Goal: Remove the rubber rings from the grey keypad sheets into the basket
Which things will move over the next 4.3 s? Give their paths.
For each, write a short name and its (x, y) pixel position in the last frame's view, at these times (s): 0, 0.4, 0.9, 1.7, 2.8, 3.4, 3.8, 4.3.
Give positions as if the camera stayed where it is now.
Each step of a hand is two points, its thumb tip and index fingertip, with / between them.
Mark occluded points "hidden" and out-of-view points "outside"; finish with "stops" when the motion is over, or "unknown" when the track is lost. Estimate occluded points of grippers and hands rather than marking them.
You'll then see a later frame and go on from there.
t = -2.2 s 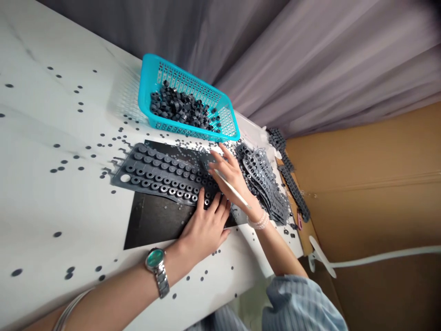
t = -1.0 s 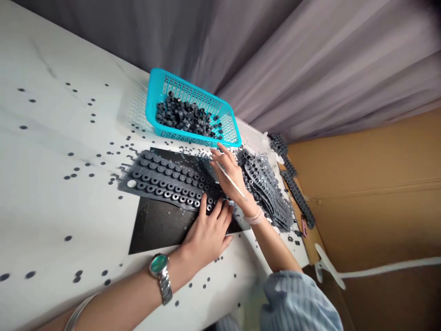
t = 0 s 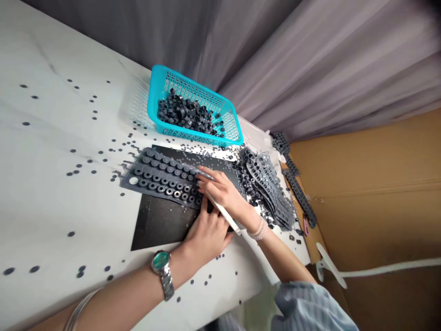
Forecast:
white pen-shaped tool: (223, 211) (228, 193) (222, 201) (233, 180) (227, 211) (224, 210) (229, 194) (221, 199)
grey rubber keypad sheet: (187, 182) (187, 183) (187, 182) (192, 181) (196, 185) stops
left hand: (234, 231)/(228, 214) (236, 232)/(233, 208) (235, 232)/(231, 213) (237, 231)/(234, 205) (211, 219)/(207, 197) stops
right hand: (203, 191)/(196, 191) (209, 175)/(204, 172) (200, 185)/(193, 181) (214, 163)/(209, 161) (206, 195)/(199, 190) (206, 185)/(199, 185) (209, 177)/(203, 173) (200, 181)/(194, 178)

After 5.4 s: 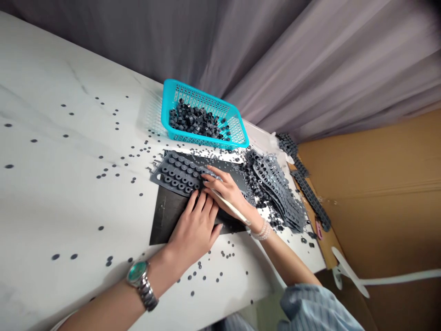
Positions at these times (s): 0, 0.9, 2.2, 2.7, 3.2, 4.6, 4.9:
white pen-shaped tool: (231, 207) (229, 193) (227, 199) (226, 200) (235, 184) (220, 204) (239, 184)
left hand: (222, 221)/(215, 200) (222, 221)/(216, 197) (222, 222)/(215, 200) (223, 222)/(216, 197) (223, 223)/(217, 195) (212, 207)/(204, 183) (212, 207)/(205, 183)
right hand: (208, 189)/(202, 187) (207, 178)/(201, 176) (203, 185)/(197, 182) (206, 176)/(198, 177) (211, 169)/(206, 170) (204, 181)/(197, 182) (225, 166)/(219, 164)

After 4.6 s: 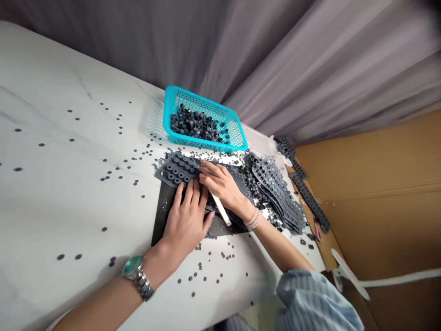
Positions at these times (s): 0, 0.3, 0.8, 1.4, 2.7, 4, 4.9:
white pen-shaped tool: (220, 206) (238, 186) (225, 208) (216, 207) (218, 203) (222, 185) (221, 197)
right hand: (204, 183)/(198, 184) (225, 168)/(219, 166) (203, 188)/(199, 187) (209, 179)/(203, 179) (200, 182)/(194, 183) (210, 164)/(205, 164) (201, 180)/(196, 177)

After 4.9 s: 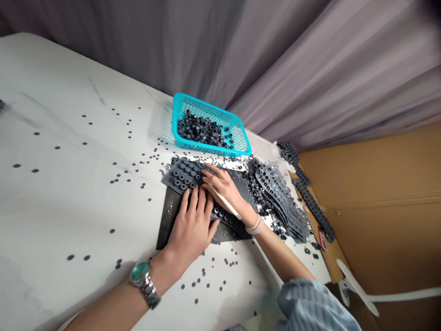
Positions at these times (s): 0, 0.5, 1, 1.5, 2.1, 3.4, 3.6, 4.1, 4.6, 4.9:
white pen-shaped tool: (225, 202) (231, 185) (222, 195) (223, 193) (229, 188) (224, 187) (220, 190) (207, 189) (223, 192) (218, 200)
right hand: (206, 185)/(201, 182) (216, 170)/(212, 168) (202, 182)/(197, 178) (202, 180)/(197, 178) (209, 173)/(205, 170) (202, 174)/(197, 171) (198, 178)/(192, 175) (194, 168)/(190, 169) (201, 178)/(195, 175) (194, 185)/(187, 182)

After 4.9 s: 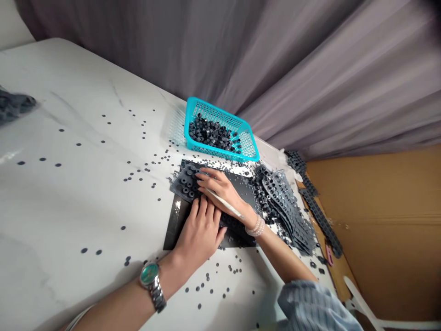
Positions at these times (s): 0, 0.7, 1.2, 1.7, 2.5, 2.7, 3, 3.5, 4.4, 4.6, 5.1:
white pen-shaped tool: (225, 204) (225, 183) (223, 193) (220, 197) (213, 182) (221, 186) (224, 201) (223, 203) (233, 184) (215, 194) (214, 199)
grey rubber keypad sheet: (213, 197) (214, 196) (213, 198) (213, 199) (213, 199) (213, 198) (213, 199) (213, 199) (221, 206) (222, 205) (220, 202)
left hand: (224, 223)/(215, 204) (225, 225)/(218, 201) (226, 224)/(218, 203) (225, 225)/(218, 203) (226, 226)/(219, 202) (227, 228)/(219, 204) (226, 226)/(218, 205) (226, 226)/(218, 205) (217, 205)/(211, 189) (198, 196)/(190, 178) (196, 200)/(190, 179)
right hand: (202, 188)/(195, 185) (208, 164)/(202, 163) (200, 181)/(194, 178) (198, 183)/(192, 179) (200, 164)/(195, 163) (201, 171)/(196, 168) (199, 187)/(193, 184) (198, 188)/(193, 187) (214, 174)/(209, 171) (200, 183)/(195, 178) (195, 185)/(191, 182)

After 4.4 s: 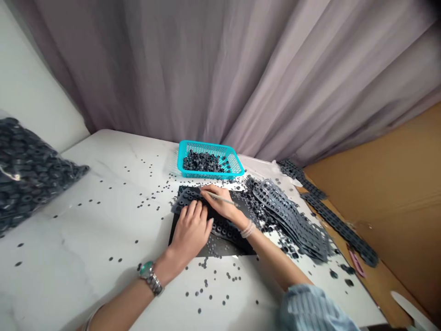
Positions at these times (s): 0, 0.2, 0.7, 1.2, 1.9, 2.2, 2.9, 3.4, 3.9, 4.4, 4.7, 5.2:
white pen-shaped tool: (220, 198) (208, 209) (208, 214) (208, 203) (206, 215) (214, 199) (288, 240) (268, 237) (260, 231) (261, 228) (277, 228) (262, 212)
grey rubber keypad sheet: (212, 217) (214, 216) (214, 215) (212, 216) (212, 214) (210, 215) (206, 212) (202, 209) (203, 210) (207, 212) stops
left hand: (208, 217)/(204, 205) (194, 212)/(187, 199) (194, 217)/(188, 201) (195, 217)/(188, 201) (197, 218)/(189, 200) (196, 218)/(189, 200) (186, 208)/(181, 196) (235, 238)/(236, 233) (238, 235)/(235, 239) (230, 214)/(228, 212) (229, 223)/(232, 219) (224, 217)/(228, 216)
right hand: (202, 192)/(200, 191) (193, 201)/(190, 198) (191, 204)/(188, 203) (192, 193)/(189, 192) (192, 197)/(190, 198) (202, 189)/(200, 188) (266, 230)/(263, 237) (249, 233)/(249, 241) (247, 233)/(250, 240) (247, 232)/(248, 238) (256, 226)/(257, 233) (248, 211)/(249, 214)

